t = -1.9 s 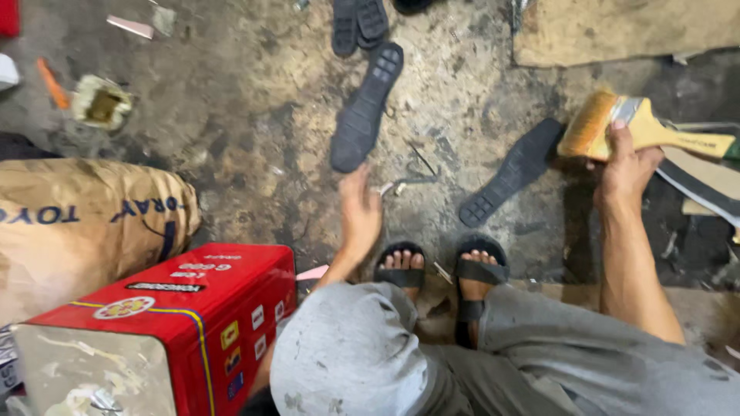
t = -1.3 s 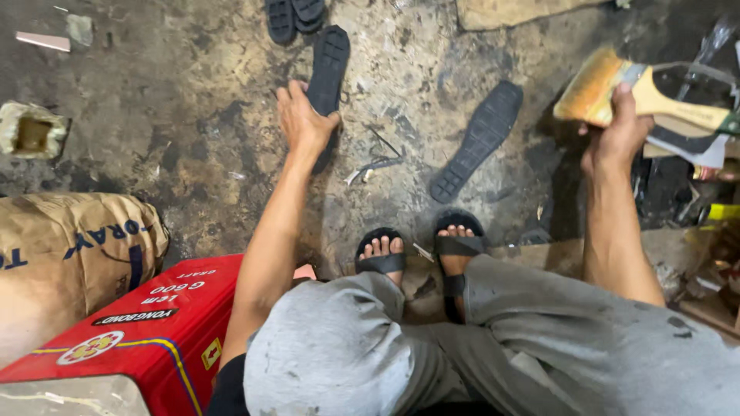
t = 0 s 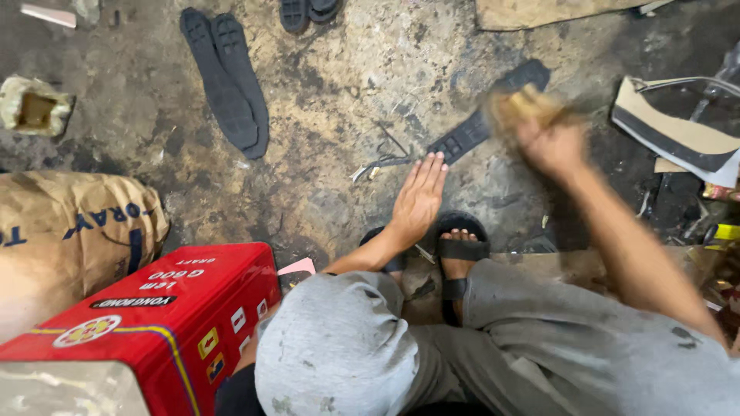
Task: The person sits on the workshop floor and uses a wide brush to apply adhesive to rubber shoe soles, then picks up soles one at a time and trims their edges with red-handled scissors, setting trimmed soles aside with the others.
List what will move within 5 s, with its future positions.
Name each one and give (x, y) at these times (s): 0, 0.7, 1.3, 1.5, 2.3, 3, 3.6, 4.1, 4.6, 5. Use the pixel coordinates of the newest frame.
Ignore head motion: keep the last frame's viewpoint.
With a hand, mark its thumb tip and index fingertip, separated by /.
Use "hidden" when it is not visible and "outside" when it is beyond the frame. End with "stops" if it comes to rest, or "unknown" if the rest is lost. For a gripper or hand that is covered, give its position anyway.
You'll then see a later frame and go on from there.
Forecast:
wide wooden-handled brush: (532, 110) (498, 141) (628, 160) (647, 151) (467, 161) (727, 159) (737, 169) (726, 165) (548, 151) (642, 148)
black rubber shoe sole: (480, 122) (483, 129) (570, 111) (547, 121) (493, 120) (434, 2) (524, 57) (521, 127) (469, 173) (511, 195)
left hand: (445, 187)/(448, 157) (427, 206)/(435, 178) (574, 114)/(571, 95) (529, 143)/(532, 108) (446, 204)/(451, 175) (385, 32)/(384, 15) (470, 83)/(483, 67) (474, 178)/(518, 164) (453, 170)/(458, 152) (486, 208)/(497, 169)
right hand: (518, 107)/(518, 93) (496, 135)/(499, 125) (595, 148)/(608, 152) (612, 138)/(628, 132) (468, 150)/(462, 120) (698, 140)/(690, 138) (709, 150)/(721, 141) (707, 148)/(708, 140) (526, 153)/(535, 142) (607, 137)/(607, 137)

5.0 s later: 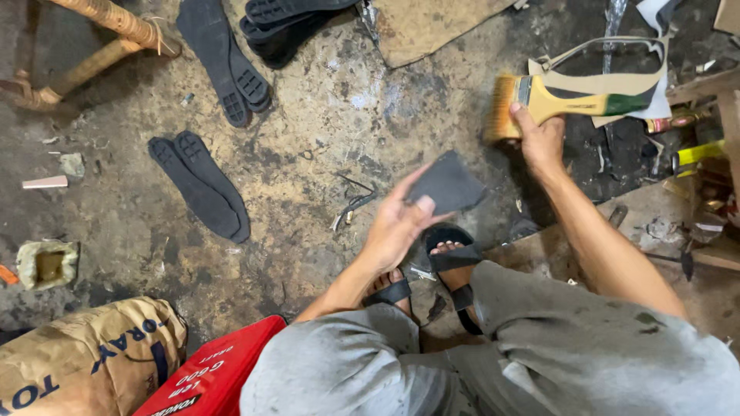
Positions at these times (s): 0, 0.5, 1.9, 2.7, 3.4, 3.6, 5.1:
wide wooden-handled brush: (546, 104) (521, 111) (536, 64) (523, 55) (535, 113) (534, 111) (537, 24)
black rubber shoe sole: (445, 185) (469, 158) (456, 131) (218, 117) (180, 124) stops
black rubber shoe sole: (214, 64) (214, 64) (214, 64) hidden (352, 76) (435, 82) (454, 120)
left hand: (426, 204)/(425, 168) (442, 209)/(447, 181) (426, 204)/(424, 175) (202, 195)/(200, 176) (355, 116)/(346, 101) (412, 140)/(409, 123) (428, 171)/(424, 168)
right hand: (514, 107)/(515, 106) (509, 90)/(496, 92) (516, 71)/(515, 68) (503, 60)/(504, 54) (511, 125)/(525, 118) (505, 122)/(520, 120) (504, 39)/(517, 31)

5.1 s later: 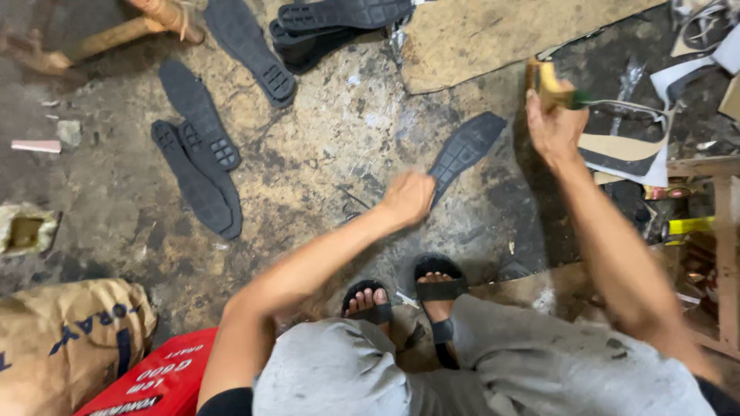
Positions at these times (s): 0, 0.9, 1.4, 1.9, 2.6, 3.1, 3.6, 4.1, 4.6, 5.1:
wide wooden-handled brush: (552, 84) (442, 181) (439, 187) (569, 138) (636, 114) (630, 110) (606, 112) (544, 106) (546, 150) (540, 161)
black rubber shoe sole: (460, 156) (448, 158) (448, 158) (439, 146) (457, 145) (384, 200) (371, 163) (176, 113) stops
black rubber shoe sole: (249, 46) (249, 46) (249, 46) (249, 46) (249, 46) (249, 46) (249, 46) (249, 46) (232, 52) (438, 164)
left hand: (428, 198)/(424, 194) (412, 230)/(413, 197) (419, 231)/(418, 204) (423, 157)/(419, 159) (437, 181)/(445, 153) (409, 171)/(415, 147) (342, 171)/(350, 141) (241, 138)/(222, 121) (271, 74)/(222, 50) (422, 192)/(426, 160)
right hand: (519, 91)/(532, 87) (433, 180)/(436, 160) (435, 176)/(431, 159) (536, 120)/(556, 112) (613, 100)/(609, 91) (612, 97)/(602, 93) (590, 100)/(577, 94) (528, 101)/(526, 92) (519, 149)/(530, 140) (511, 154)/(522, 153)

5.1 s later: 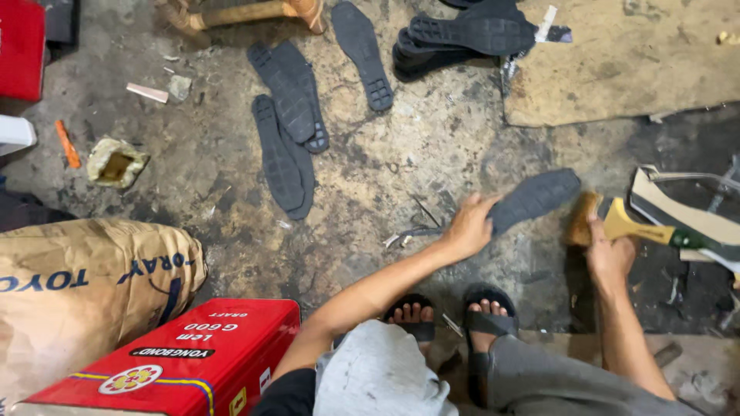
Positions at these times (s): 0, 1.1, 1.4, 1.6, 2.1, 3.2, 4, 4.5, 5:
wide wooden-handled brush: (621, 224) (503, 222) (664, 199) (667, 220) (508, 227) (694, 219) (737, 213) (732, 206) (712, 185)
black rubber shoe sole: (526, 202) (515, 204) (545, 193) (578, 199) (522, 203) (512, 166) (535, 138) (509, 219) (304, 123)
left hand: (490, 225)/(502, 194) (471, 270)/(466, 258) (539, 214)/(533, 185) (569, 208)/(561, 192) (470, 262)/(482, 231) (500, 186)/(490, 164) (499, 175)/(527, 139) (505, 241)/(540, 221) (295, 149)/(280, 115)
right hand: (591, 209)/(601, 212) (515, 215)/(517, 199) (631, 179)/(646, 183) (636, 204)/(661, 200) (508, 221)/(514, 206) (675, 202)/(696, 201) (725, 201)/(723, 188) (723, 186)/(709, 175) (696, 179)/(680, 164)

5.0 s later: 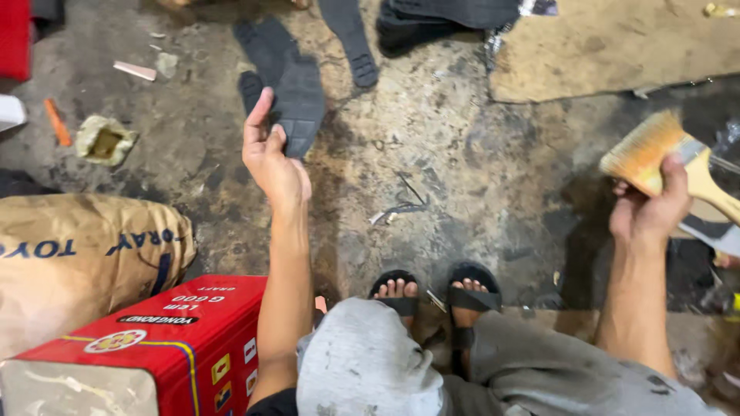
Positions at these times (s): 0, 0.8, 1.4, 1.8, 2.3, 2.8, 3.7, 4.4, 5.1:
wide wooden-handled brush: (688, 166) (619, 200) (512, 188) (516, 181) (624, 142) (703, 206) (603, 133) (707, 187) (713, 181)
black rubber shoe sole: (297, 106) (262, 86) stops
black rubber shoe sole: (349, 32) (463, 123) (497, 173) (496, 205) (508, 192) (530, 182) (508, 183) (377, 79) (480, 90)
left hand: (287, 130)/(272, 96) (466, 151)/(461, 138) (454, 252)/(462, 224) (443, 264)/(456, 238) (471, 238)/(467, 228) (525, 198)/(517, 173) (469, 246)/(474, 221) (400, 124)/(385, 80) (451, 145)/(455, 134)
right hand: (673, 161)/(659, 147) (585, 191)/(601, 196) (516, 179)/(512, 163) (521, 188)/(514, 175) (587, 136)/(605, 139) (673, 182)/(697, 180) (573, 130)/(586, 119) (681, 161)/(706, 161) (689, 157)/(718, 153)

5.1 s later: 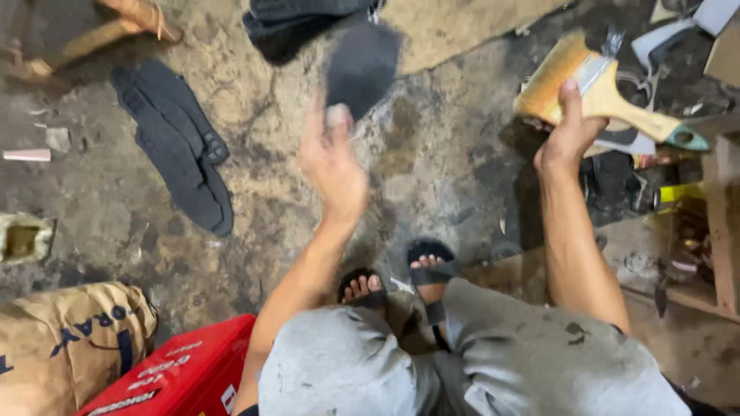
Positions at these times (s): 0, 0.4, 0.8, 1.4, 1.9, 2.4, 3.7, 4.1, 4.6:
wide wooden-handled brush: (599, 92) (588, 83) (556, 93) (488, 102) (485, 132) (465, 142) (657, 209) (639, 178) hidden
black rubber shoe sole: (197, 205) (197, 205) (197, 205) (197, 205) (197, 205) (186, 165) (214, 162) stops
black rubber shoe sole: (361, 72) (447, 153) (367, 154) (169, 123) (178, 111) (194, 115) stops
left hand: (348, 135)/(350, 123) (423, 199)/(444, 178) (340, 157)/(343, 134) (248, 196)/(233, 182) (207, 121)/(148, 120) (193, 155)/(154, 160) (321, 208)/(321, 190) (304, 223)/(302, 205) (301, 115)/(339, 99)
right hand: (571, 77)/(596, 65) (563, 72)/(573, 63) (531, 81)/(542, 69) (459, 100)/(470, 82) (457, 141)/(469, 133) (440, 141)/(449, 140) (649, 200)/(649, 213) (644, 159)/(657, 169) (311, 194)/(288, 131)

